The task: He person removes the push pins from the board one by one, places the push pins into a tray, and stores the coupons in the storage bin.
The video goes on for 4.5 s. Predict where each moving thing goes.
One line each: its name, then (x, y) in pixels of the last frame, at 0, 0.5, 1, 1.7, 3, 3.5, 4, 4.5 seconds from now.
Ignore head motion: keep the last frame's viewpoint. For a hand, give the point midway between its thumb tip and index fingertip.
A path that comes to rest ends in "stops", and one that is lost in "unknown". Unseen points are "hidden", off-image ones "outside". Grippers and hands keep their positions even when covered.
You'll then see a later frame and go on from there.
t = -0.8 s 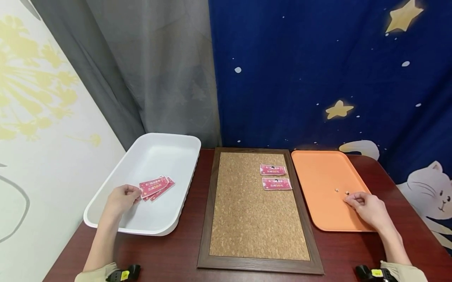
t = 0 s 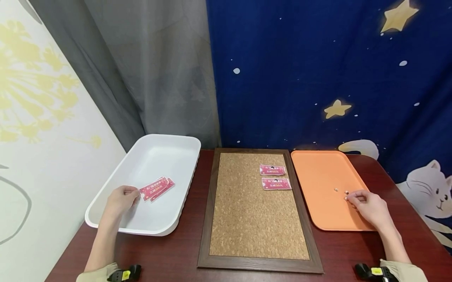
left hand: (131, 193) (138, 185) (166, 177) (218, 179) (253, 185) (258, 183) stops
right hand: (348, 198) (346, 194) (335, 185) (306, 181) (276, 182) stops

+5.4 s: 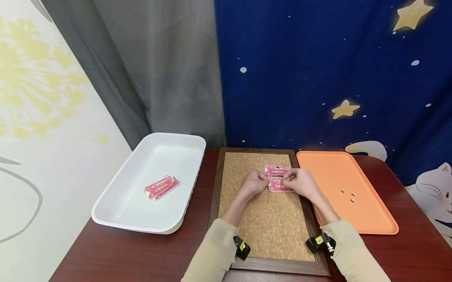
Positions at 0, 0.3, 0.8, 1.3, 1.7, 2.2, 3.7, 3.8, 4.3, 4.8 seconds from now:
pink coupon: (280, 185) (280, 185) (276, 187) (267, 189) (260, 186) (249, 181) (179, 176) (175, 177) (164, 182) (161, 185)
metal push pin: (283, 179) (285, 180) (288, 182) (290, 185) (294, 186) (306, 188) (360, 201) stops
left hand: (265, 184) (264, 185) (258, 186) (250, 188) (243, 185) (230, 180) (160, 181) (156, 182) (144, 186) (140, 192)
right hand: (281, 181) (284, 181) (286, 184) (288, 187) (293, 187) (304, 189) (360, 201) (361, 202) stops

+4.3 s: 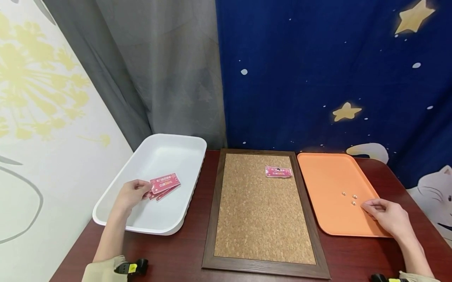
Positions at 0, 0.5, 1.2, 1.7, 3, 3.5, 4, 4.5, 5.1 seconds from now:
left hand: (145, 187) (141, 192) (138, 192) (143, 184) (193, 169) (217, 170) (238, 174) (248, 176) (257, 174)
right hand: (364, 205) (364, 206) (364, 205) (367, 204) (328, 183) (311, 179) (295, 172) (283, 171) (278, 171)

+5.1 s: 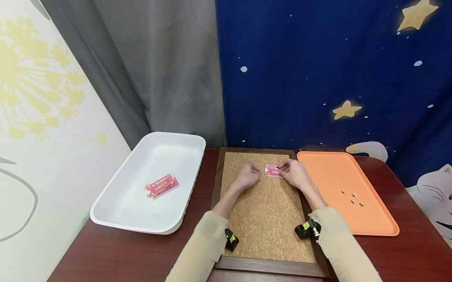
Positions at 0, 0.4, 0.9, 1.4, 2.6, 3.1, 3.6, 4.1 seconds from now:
pink coupon: (276, 171) (276, 171) (276, 170) (276, 170) (277, 171) (274, 173) (266, 180) (254, 178)
metal push pin: (278, 167) (278, 167) (278, 167) (278, 167) (280, 167) (284, 168) (286, 176) (292, 181)
left hand: (256, 173) (260, 170) (263, 170) (263, 171) (263, 173) (258, 175) (249, 180) (238, 178)
right hand: (277, 170) (276, 169) (276, 168) (276, 168) (277, 168) (281, 169) (284, 176) (290, 181)

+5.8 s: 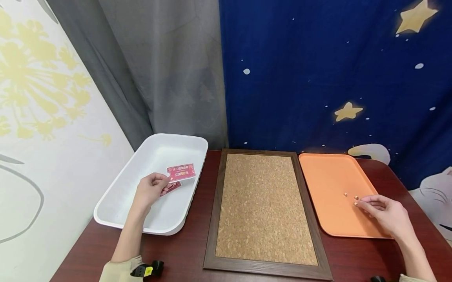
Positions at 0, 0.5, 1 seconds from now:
pink coupon: (182, 172) (170, 175) (166, 182)
left hand: (164, 180) (152, 185) (147, 190)

